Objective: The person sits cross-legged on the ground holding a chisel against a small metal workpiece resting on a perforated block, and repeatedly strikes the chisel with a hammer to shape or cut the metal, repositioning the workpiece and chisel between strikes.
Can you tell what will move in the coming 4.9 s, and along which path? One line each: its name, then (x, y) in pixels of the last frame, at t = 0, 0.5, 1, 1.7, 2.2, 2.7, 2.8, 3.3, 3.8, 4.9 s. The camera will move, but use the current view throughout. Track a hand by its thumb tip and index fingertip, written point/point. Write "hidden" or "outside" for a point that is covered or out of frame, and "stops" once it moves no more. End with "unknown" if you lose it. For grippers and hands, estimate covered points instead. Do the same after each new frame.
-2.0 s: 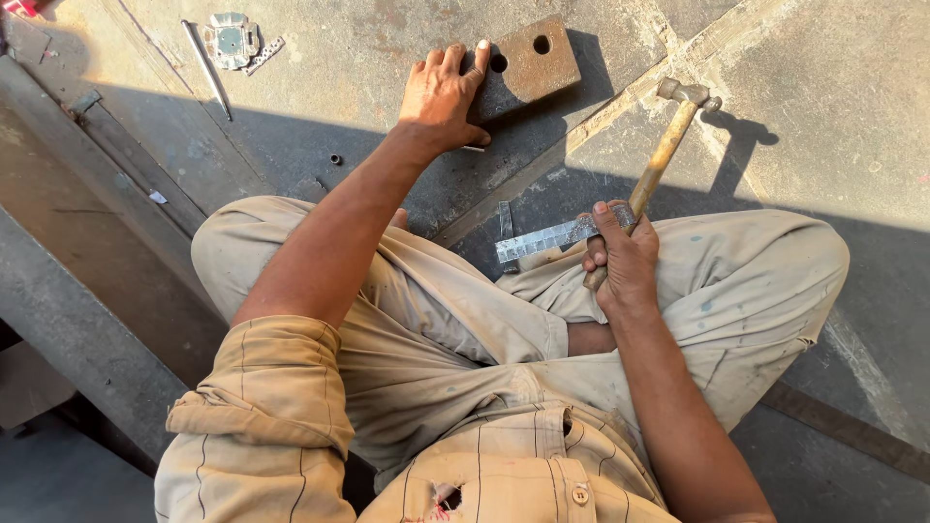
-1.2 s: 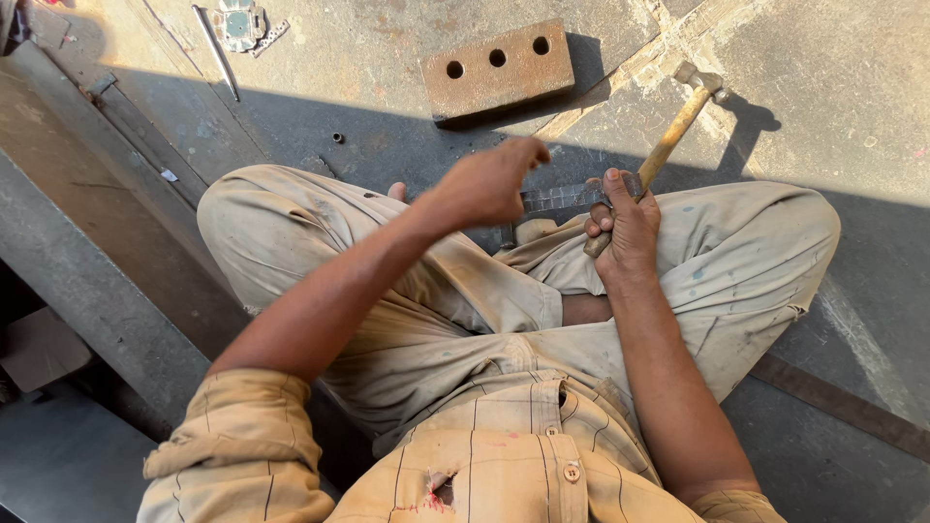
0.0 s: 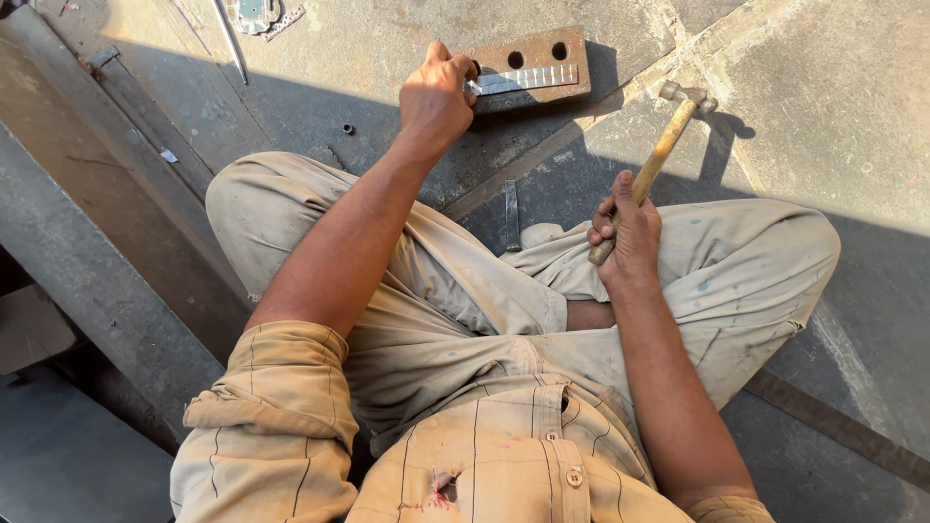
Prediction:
wooden-handled ball-peen hammer: (660, 157) (752, 136) (683, 188) (676, 196) (697, 185) (708, 163) (694, 134) (614, 113) (529, 116) (804, 270)
short steel chisel: (511, 214) (511, 214) (521, 228) (508, 38) (484, 63) (470, 77) (468, 75) (461, 64) (464, 77) (459, 70)
left hand: (470, 94)/(469, 75) (493, 108)/(480, 103) (519, 195)/(526, 190) (494, 54)/(505, 35) unknown
right hand: (630, 173)/(622, 195) (663, 165)/(643, 198) (626, 137)/(610, 165) (612, 144)/(599, 169) (620, 137)/(605, 159) (623, 150)/(605, 178) (622, 161)/(612, 189) (589, 187)/(588, 200) (535, 174)/(553, 188) (656, 232)/(652, 214)

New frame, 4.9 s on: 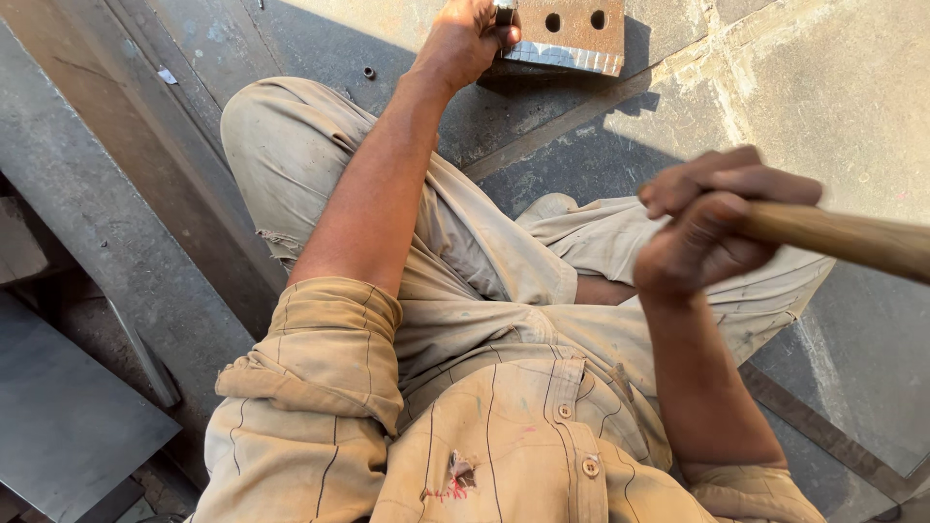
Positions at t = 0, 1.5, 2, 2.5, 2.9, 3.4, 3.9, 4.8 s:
wooden-handled ball-peen hammer: (857, 240) (573, 96) (625, 143) (619, 142) (672, 101) (592, 87) (668, 151) (636, 150)
short steel chisel: (504, 17) (506, 20) hidden hidden hidden (515, 23) (499, 32) (486, 26)
left hand: (511, 31)/(513, 26) (513, 28)/(514, 22) (510, 26)/(515, 36) (510, 33)/(509, 39) (516, 38)/(521, 36) (521, 33)/(523, 25) (502, 14)/(504, 27) (499, 28)/(509, 21)
right hand: (711, 195)/(702, 180) (570, 151)/(585, 168) (606, 207)/(603, 224) (602, 206)/(598, 221) (640, 193)/(634, 206) (577, 160)/(587, 181) (611, 216)/(611, 231) (597, 214)/(598, 229)

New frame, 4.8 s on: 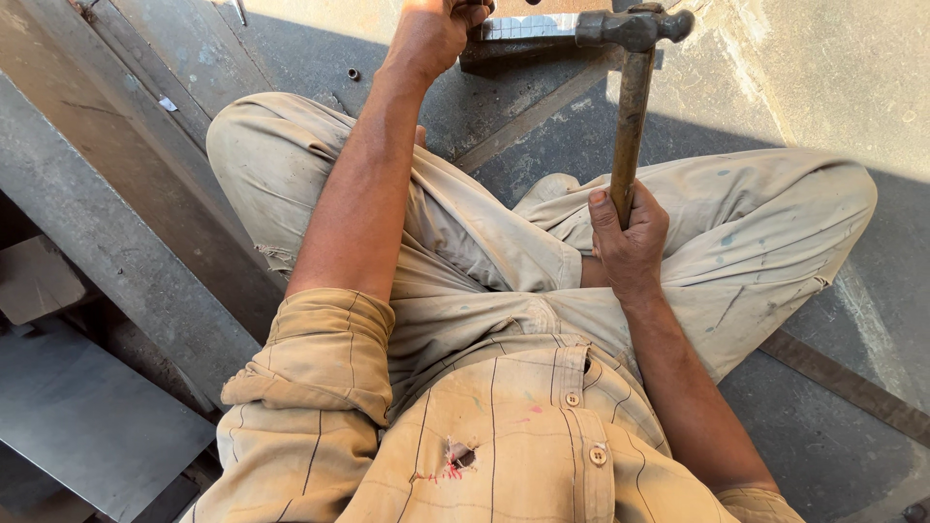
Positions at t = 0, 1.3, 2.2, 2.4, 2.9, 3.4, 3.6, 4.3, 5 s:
wooden-handled ball-peen hammer: (631, 119) (624, 107) (840, 240) (559, 73) (639, 103) (631, 91) (631, 85) (579, 81) (684, 76)
short steel chisel: (468, 7) (478, 3) (498, 2) (503, 5) (488, 12) (473, 20) (488, 9) (506, 3) outside
left hand: (481, 7)/outside (492, 2)/outside (497, 16)/outside (498, 22)/outside (505, 12)/(508, 15) (490, 24)/(498, 21) (493, 25)/(502, 13) (512, 18)/(512, 5) (512, 17)/(517, 3)
right hand: (595, 192)/(599, 207) (608, 187)/(605, 206) (669, 192)/(674, 170) (567, 145)/(584, 159) (602, 157)/(609, 181) (599, 147)/(601, 169) (601, 143)/(603, 165) (574, 150)/(592, 178) (645, 170)/(642, 188)

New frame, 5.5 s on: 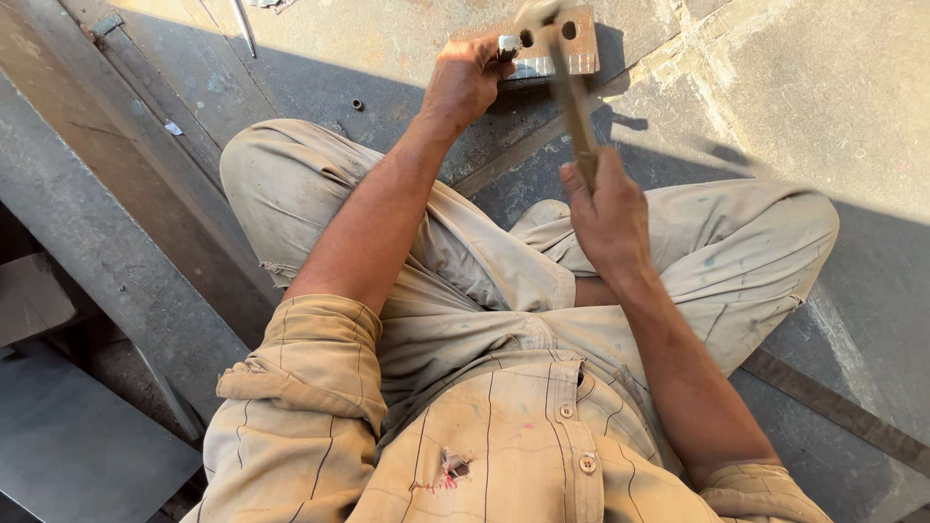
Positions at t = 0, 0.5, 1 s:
wooden-handled ball-peen hammer: (573, 102) (630, 152) (828, 113)
right hand: (579, 165)/(592, 174) (614, 214)/(613, 233) (715, 209)/(705, 202)

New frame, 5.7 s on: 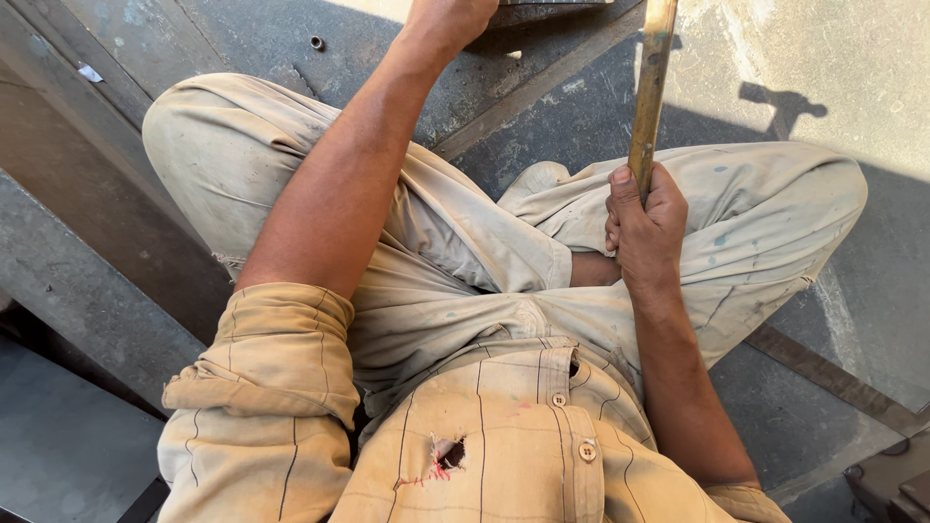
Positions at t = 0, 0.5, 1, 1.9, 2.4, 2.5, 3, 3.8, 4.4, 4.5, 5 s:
wooden-handled ball-peen hammer: (651, 84) (685, 80) (876, 147) (659, 94) (897, 223) (875, 264) (598, 115) (662, 94) (689, 51) (583, 44) (675, 84)
shiny scored metal strip: (545, 1) (545, 1) (545, 1) (545, 1) (545, 1) (545, 1) outside outside stops
right hand: (620, 167)/(615, 185) (643, 169)/(633, 184) (758, 197)/(741, 181) (621, 177)/(620, 200) (752, 207)/(739, 197) (712, 193)/(709, 180) (585, 186)/(588, 202) (623, 181)/(619, 198) (625, 134)/(624, 149) (576, 141)/(592, 160) (619, 186)/(616, 201)

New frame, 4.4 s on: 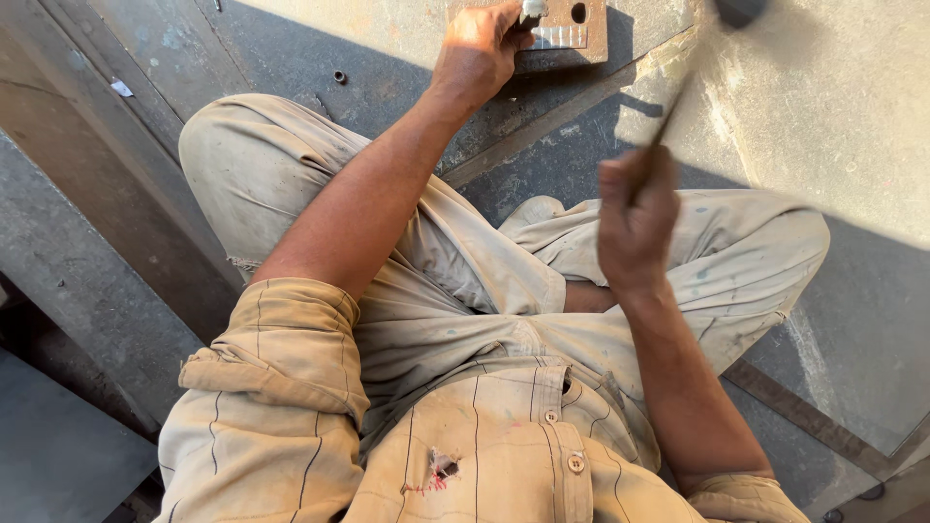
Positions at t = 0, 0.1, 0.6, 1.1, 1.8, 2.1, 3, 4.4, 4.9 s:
wooden-handled ball-peen hammer: (676, 105) (582, 94) (662, 133) (738, 125) (607, 107) (627, 115) (804, 170) (622, 134) (821, 123)
left hand: (528, 33)/(525, 20) (527, 34)/(524, 24) (517, 20)/(527, 26) (518, 32)/(519, 37) (532, 35)/(533, 20) (533, 29)/(534, 21) (523, 39)/(531, 38) (518, 30)/(519, 33) (532, 34)/(527, 22)
right hand: (620, 171)/(618, 185) (573, 178)/(587, 196) (612, 219)/(609, 234) (658, 215)/(652, 228) (602, 165)/(608, 178) (595, 203)/(592, 218) (694, 228)/(678, 233) (599, 193)/(596, 217) (696, 215)/(680, 213)

